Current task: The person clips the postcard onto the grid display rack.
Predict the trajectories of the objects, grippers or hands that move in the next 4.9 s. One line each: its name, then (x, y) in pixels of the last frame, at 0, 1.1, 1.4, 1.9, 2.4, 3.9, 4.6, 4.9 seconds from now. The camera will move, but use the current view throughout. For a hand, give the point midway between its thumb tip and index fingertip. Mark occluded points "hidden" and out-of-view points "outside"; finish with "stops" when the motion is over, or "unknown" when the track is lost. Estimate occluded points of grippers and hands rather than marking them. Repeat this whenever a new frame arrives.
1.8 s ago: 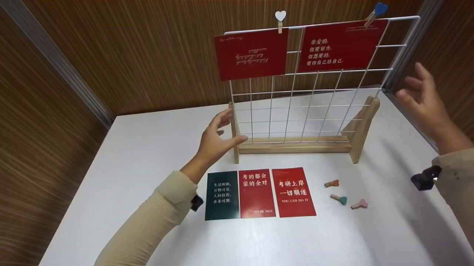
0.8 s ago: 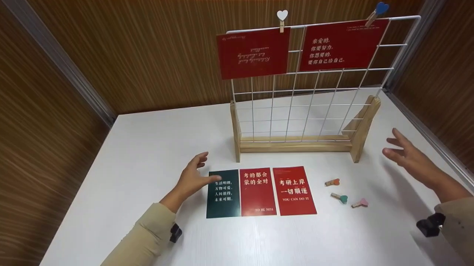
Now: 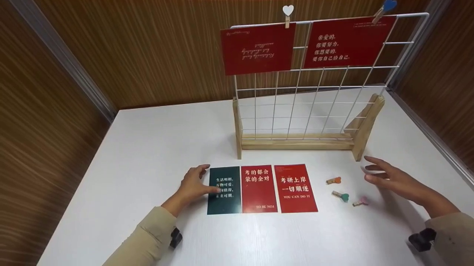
dark green postcard: (224, 190) (224, 190) (224, 190) (226, 190) (225, 189) (219, 187) (222, 169) (236, 158)
pink heart clothespin: (361, 202) (361, 202) (359, 203) (359, 201) (359, 201) (361, 185) (365, 164) (358, 159)
left hand: (219, 175) (217, 197) (219, 198) (220, 198) (219, 198) (209, 195) (214, 181) (227, 169)
right hand: (369, 165) (363, 197) (363, 199) (366, 200) (367, 200) (370, 185) (370, 164) (366, 157)

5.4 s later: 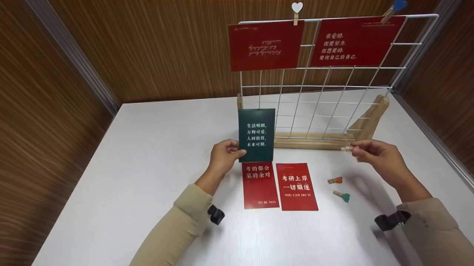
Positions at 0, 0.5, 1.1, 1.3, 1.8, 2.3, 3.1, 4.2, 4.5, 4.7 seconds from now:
dark green postcard: (256, 135) (266, 121) (267, 114) (266, 113) (265, 111) stops
pink heart clothespin: (348, 149) (336, 133) (310, 112) (300, 105) (286, 93) (289, 86) stops
left hand: (248, 148) (257, 134) (257, 127) (257, 125) (257, 123) stops
right hand: (356, 147) (345, 132) (318, 108) (308, 101) (294, 90) (297, 81) (297, 78) (293, 78) (292, 79) (290, 80)

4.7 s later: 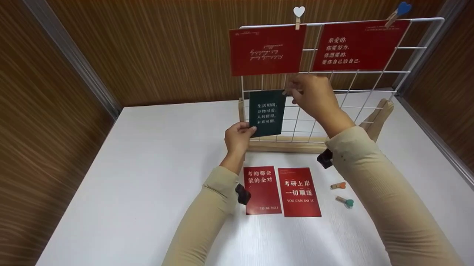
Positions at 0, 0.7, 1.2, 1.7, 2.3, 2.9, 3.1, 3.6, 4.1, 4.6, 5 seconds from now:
left hand: (258, 125) (255, 124) (252, 123) (249, 133) (250, 162) (251, 182) (251, 186) (253, 196) stops
right hand: (292, 85) (293, 86) (297, 87) (304, 95) (320, 121) (339, 147) (342, 153) (345, 166) (345, 173) (344, 181) (345, 185)

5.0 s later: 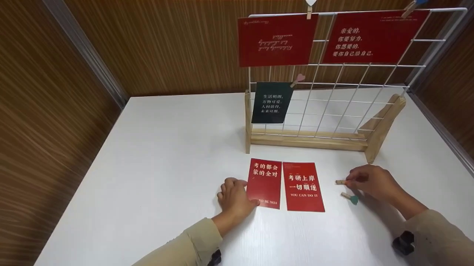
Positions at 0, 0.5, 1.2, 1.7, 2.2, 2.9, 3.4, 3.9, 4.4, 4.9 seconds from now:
red postcard reading TO BE NO.1: (264, 183) (262, 182) (262, 183) (260, 183) (257, 177) (284, 151) (300, 134) (306, 129) (311, 127) (313, 120)
orange heart clothespin: (342, 182) (343, 181) (343, 182) (345, 175) (353, 167) (351, 164) (351, 162) (350, 157) (351, 141) (350, 119)
left hand: (257, 190) (250, 189) (250, 190) (247, 191) (247, 186) (271, 165) (287, 151) (293, 145) (298, 142) (301, 136)
right hand: (350, 181) (350, 182) (351, 182) (354, 176) (359, 164) (358, 160) (358, 158) (355, 154) (356, 140) (358, 117)

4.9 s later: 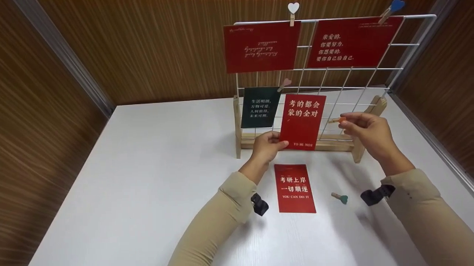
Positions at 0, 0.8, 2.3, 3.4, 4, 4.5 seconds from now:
red postcard reading TO BE NO.1: (301, 123) (301, 114) (301, 111) (300, 107) stops
orange heart clothespin: (336, 120) (331, 92) (322, 87) (325, 86) stops
left hand: (290, 139) (290, 131) (291, 128) (288, 125) (285, 130) (280, 143)
right hand: (344, 119) (340, 90) (331, 81) (330, 81) (351, 88) (356, 113)

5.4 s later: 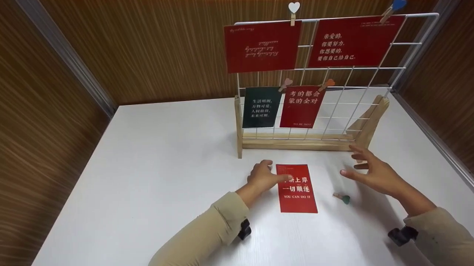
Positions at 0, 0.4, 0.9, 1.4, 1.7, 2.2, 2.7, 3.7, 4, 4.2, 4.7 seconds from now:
red postcard reading YOU CAN DO IT: (296, 188) (296, 188) (296, 188) (296, 188) (297, 189) (296, 188) (302, 192) (304, 193) (303, 191) (304, 191) (312, 187)
green heart clothespin: (341, 197) (341, 197) (341, 197) (341, 197) (341, 196) (341, 198) (341, 198) (341, 196) (343, 191) (345, 186) (352, 172)
left hand: (285, 167) (287, 181) (288, 193) (289, 196) (289, 197) (284, 197) (284, 198) (286, 195) (286, 191) (288, 192) (296, 189)
right hand: (349, 156) (347, 169) (346, 181) (346, 193) (345, 195) (348, 198) (349, 199) (350, 197) (352, 191) (353, 185) (359, 171)

